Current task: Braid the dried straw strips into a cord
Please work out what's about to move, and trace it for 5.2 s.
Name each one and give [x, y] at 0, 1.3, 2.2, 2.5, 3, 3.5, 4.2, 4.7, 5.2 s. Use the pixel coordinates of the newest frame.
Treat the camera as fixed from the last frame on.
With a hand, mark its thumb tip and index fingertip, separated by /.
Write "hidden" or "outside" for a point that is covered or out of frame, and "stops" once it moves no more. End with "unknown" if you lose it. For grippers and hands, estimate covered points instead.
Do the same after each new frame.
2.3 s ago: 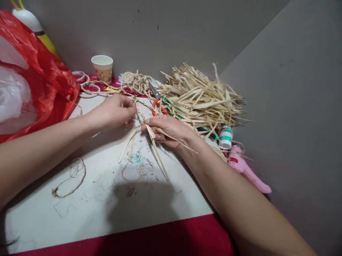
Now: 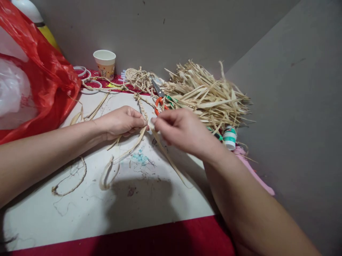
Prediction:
left hand: [151, 127]/[143, 130] [144, 132]/[140, 139] [147, 147]/[143, 151] [150, 127]/[148, 130] [146, 133]/[143, 140] [150, 130]/[146, 136] [149, 130]/[140, 132] [152, 127]/[149, 131] [154, 129]/[149, 133]
right hand: [150, 124]/[159, 136] [146, 131]/[148, 136] [146, 130]/[151, 133] [146, 128]/[152, 131] [143, 131]/[148, 136] [149, 133]/[153, 139] [147, 135]/[148, 144] [155, 135]/[163, 147] [147, 124]/[151, 136]

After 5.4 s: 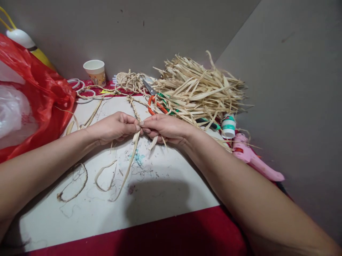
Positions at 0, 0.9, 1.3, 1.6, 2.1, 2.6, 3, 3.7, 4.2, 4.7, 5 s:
braided straw cord with loose ends: [139, 122] [138, 127] [138, 124] [136, 123] [134, 125] [136, 126] [135, 126] [131, 123] [133, 123] [129, 122] [127, 121]
left hand: [143, 131]/[140, 134] [134, 144]/[135, 141] [135, 121]/[132, 128] [140, 129]/[140, 132] [136, 130]/[135, 138] [139, 131]/[132, 137] [138, 131]/[132, 138] [140, 129]/[138, 134] [139, 130]/[131, 135] [136, 128]/[128, 131] [131, 128]/[126, 130]
right hand: [139, 126]/[146, 133] [139, 133]/[151, 134] [141, 128]/[147, 131] [137, 128]/[141, 133] [135, 134]/[140, 138] [141, 135]/[147, 140] [138, 140]/[140, 148] [131, 121]/[137, 127] [130, 114]/[131, 120] [134, 107]/[134, 114] [142, 71]/[138, 77]

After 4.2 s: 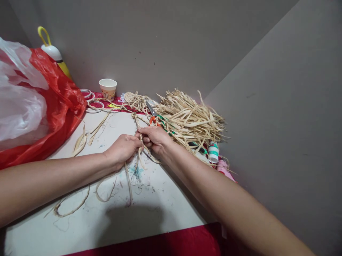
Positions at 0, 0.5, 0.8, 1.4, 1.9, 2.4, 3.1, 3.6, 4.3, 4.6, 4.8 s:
single dried straw strip: hidden hidden hidden hidden hidden hidden [202, 142] [225, 109] [222, 123] [192, 150] [186, 164]
left hand: [145, 145]/[138, 148] [143, 143]/[136, 145] [138, 142]/[135, 144] [141, 148]/[136, 148] [144, 149]/[140, 148] [145, 148]/[141, 149] [144, 147]/[141, 149] [145, 146]/[142, 150] [146, 147]/[143, 150] stops
right hand: [137, 129]/[138, 134] [141, 123]/[141, 129] [155, 99]/[152, 103] [157, 97]/[155, 103] [230, 131]/[229, 137] [200, 149]/[197, 153] [207, 123]/[200, 116] [226, 98]/[223, 99] [219, 105]/[224, 103] [179, 134]/[180, 129] [167, 142]/[166, 140]

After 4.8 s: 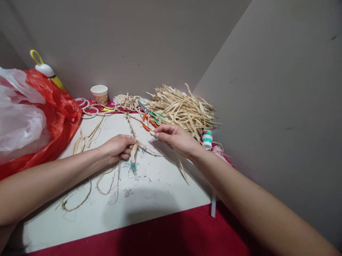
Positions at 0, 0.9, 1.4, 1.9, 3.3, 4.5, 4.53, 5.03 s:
single dried straw strip: [174, 153] [154, 139] [154, 156] [149, 152] [155, 157] [164, 159] stops
right hand: [154, 136]/[154, 134] [173, 133]/[169, 133] [171, 172]/[168, 173] [135, 143]/[135, 145] [141, 147]/[145, 147] [140, 144]/[142, 151] [140, 144]/[143, 151] [139, 144]/[144, 147]

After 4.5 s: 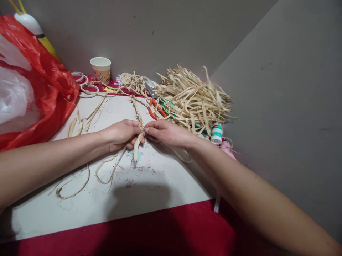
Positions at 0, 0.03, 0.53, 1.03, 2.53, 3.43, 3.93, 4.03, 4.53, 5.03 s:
braided straw cord with loose ends: [142, 127] [142, 127] [143, 127] [143, 126] [146, 131] [142, 127] [141, 128] [141, 128] [138, 127] [135, 125]
single dried straw strip: [174, 151] [174, 151] [172, 150] [170, 150] [161, 157] [167, 155] [172, 153] [172, 153] [166, 151] [160, 157]
left hand: [145, 131]/[143, 134] [145, 131]/[143, 134] [145, 134]/[144, 135] [145, 133]/[144, 138] [147, 122]/[143, 132] [144, 131]/[140, 134] [144, 131]/[137, 134] [144, 131]/[137, 135] [143, 132]/[137, 137] [142, 132]/[135, 138]
right hand: [146, 131]/[148, 140] [145, 131]/[148, 140] [144, 132]/[151, 135] [144, 132]/[155, 132] [142, 133]/[145, 135] [145, 131]/[145, 138] [144, 132]/[150, 138] [144, 132]/[149, 139] [139, 134]/[143, 139] [139, 135]/[134, 140]

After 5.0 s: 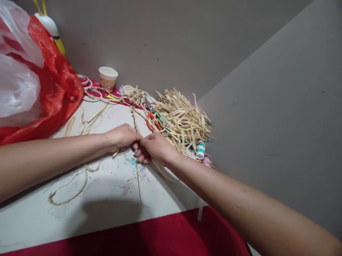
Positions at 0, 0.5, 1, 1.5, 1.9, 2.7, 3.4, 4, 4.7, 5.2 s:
braided straw cord with loose ends: [138, 134] [136, 135] [139, 132] [143, 134] [143, 134] [145, 136] [146, 135] [145, 137] stops
single dried straw strip: [158, 166] [140, 183] [116, 164] [119, 164] [119, 166] [122, 168] hidden hidden hidden hidden
left hand: [143, 141]/[138, 146] [140, 143]/[135, 142] [143, 141]/[138, 142] [148, 139]/[140, 140] [146, 139]/[141, 143] [147, 140]/[141, 143] [147, 147]/[141, 152] [140, 168]/[136, 175] [144, 139]/[143, 144] [143, 136]/[141, 145]
right hand: [140, 144]/[135, 148] [127, 155]/[130, 165] [139, 133]/[139, 142] [140, 141]/[145, 146] [141, 140]/[144, 145] [142, 139]/[148, 144] [144, 140]/[154, 143] [143, 140]/[145, 144] stops

